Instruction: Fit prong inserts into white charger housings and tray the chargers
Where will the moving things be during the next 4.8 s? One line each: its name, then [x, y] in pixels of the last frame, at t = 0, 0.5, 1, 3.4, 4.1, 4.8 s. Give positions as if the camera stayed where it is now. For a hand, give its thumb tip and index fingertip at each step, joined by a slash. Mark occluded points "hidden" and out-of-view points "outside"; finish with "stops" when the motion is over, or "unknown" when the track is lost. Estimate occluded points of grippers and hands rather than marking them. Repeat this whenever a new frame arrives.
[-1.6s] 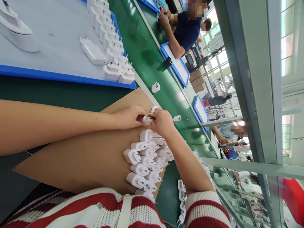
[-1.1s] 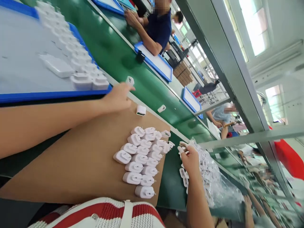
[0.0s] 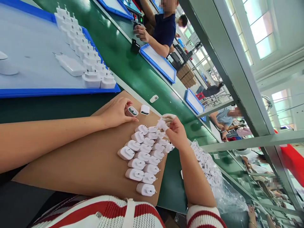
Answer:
white charger housing: [132, 111] [127, 111] [128, 112] [134, 128] stops
white charger housing: [154, 99] [154, 99] [154, 99] hidden [136, 114] [136, 113]
white prong insert: [162, 125] [136, 110] [139, 111] hidden hidden hidden
white prong insert: hidden hidden hidden [184, 149] [157, 121] [140, 111]
left hand: [139, 119]/[130, 107] [133, 118]/[130, 117] [132, 117]/[128, 117] unknown
right hand: [162, 126]/[162, 117] [142, 113]/[137, 111] [144, 113]/[141, 112] [187, 151]/[186, 147] [155, 121]/[157, 113] [146, 113]/[142, 114]

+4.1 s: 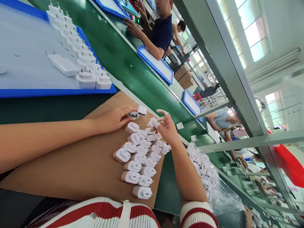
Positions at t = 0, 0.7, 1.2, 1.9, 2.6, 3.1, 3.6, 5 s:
white charger housing: [133, 115] [131, 114] [130, 114] [130, 114] [134, 128] stops
white charger housing: [180, 126] [180, 126] [180, 126] [180, 126] [180, 126] [150, 101] [126, 107] [135, 114]
white prong insert: [154, 123] [136, 112] [134, 112] [134, 113] hidden hidden hidden hidden
white prong insert: hidden hidden hidden hidden hidden [185, 167] [186, 148] [133, 110]
left hand: [135, 119]/[138, 112] [132, 117]/[132, 115] [131, 116]/[132, 116] [131, 117]/[129, 118] [133, 116]/[138, 114] [165, 109]/[157, 102] [139, 116]/[133, 110] [131, 115]/[126, 117]
right hand: [152, 122]/[154, 114] [143, 114]/[139, 115] [143, 115]/[138, 116] [140, 114]/[136, 113] [177, 142]/[176, 137] [184, 168]/[183, 165] [184, 148]/[183, 144] [141, 112]/[136, 115]

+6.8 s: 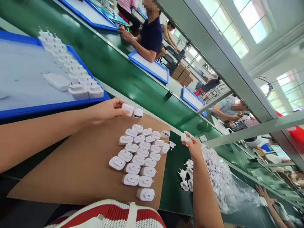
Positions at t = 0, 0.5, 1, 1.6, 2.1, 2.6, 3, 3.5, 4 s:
white prong insert: [185, 138] [145, 115] [132, 111] [130, 115] [127, 115] stops
right hand: [185, 141]/[184, 133] [143, 120]/[145, 113] [133, 113]/[131, 110] [133, 115]/[130, 114] [133, 116]/[129, 120] [133, 117]/[129, 121] [134, 115]/[129, 118] [133, 114]/[130, 119] [132, 116]/[129, 120]

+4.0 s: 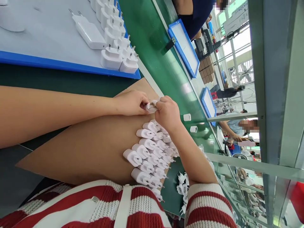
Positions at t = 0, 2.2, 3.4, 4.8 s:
white charger housing: [150, 108] [160, 122] stops
white charger housing: [187, 117] [185, 105] [154, 113] [149, 107]
white prong insert: hidden [190, 171] [176, 122] [153, 106]
left hand: [148, 113]/[141, 111] [185, 105]/[178, 97] [155, 118]/[150, 113] [151, 112]/[143, 111]
right hand: [158, 109]/[154, 113] [188, 175]/[190, 172] [173, 121]/[176, 112] [159, 110]/[154, 110]

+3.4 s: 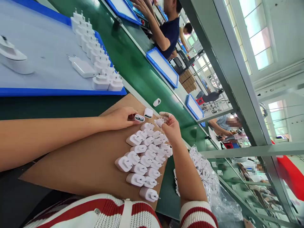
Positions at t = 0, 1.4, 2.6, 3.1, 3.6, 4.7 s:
white charger housing: [139, 118] [136, 115] hidden [138, 127] stops
white charger housing: [157, 102] [157, 102] [157, 102] hidden hidden [141, 106]
white prong insert: [160, 122] [139, 114] hidden hidden hidden hidden
white prong insert: hidden hidden hidden hidden [189, 167] [147, 109]
left hand: [142, 123]/[137, 121] [138, 119]/[131, 119] unknown
right hand: [156, 121]/[158, 115] [145, 116]/[141, 118] [156, 125]/[155, 117] [192, 198]/[190, 193] [187, 171]/[188, 163] [145, 109]/[143, 107]

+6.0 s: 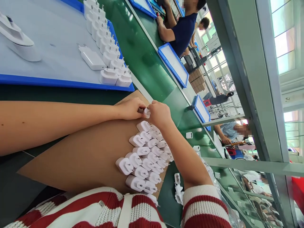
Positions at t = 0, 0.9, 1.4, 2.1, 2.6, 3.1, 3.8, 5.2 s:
white charger housing: hidden [147, 113] [148, 113] [147, 114] [148, 113] [149, 113] [149, 125] [149, 125]
white charger housing: [189, 135] [189, 135] [189, 135] [189, 135] [189, 135] [189, 135] [189, 135] [142, 113]
right hand: [151, 115]/[150, 113] [156, 115]/[152, 116] [157, 114]/[152, 116] [157, 115]/[153, 116] [157, 115]/[154, 115] [153, 115]/[152, 114] [182, 167]/[182, 159] [155, 115]/[147, 110]

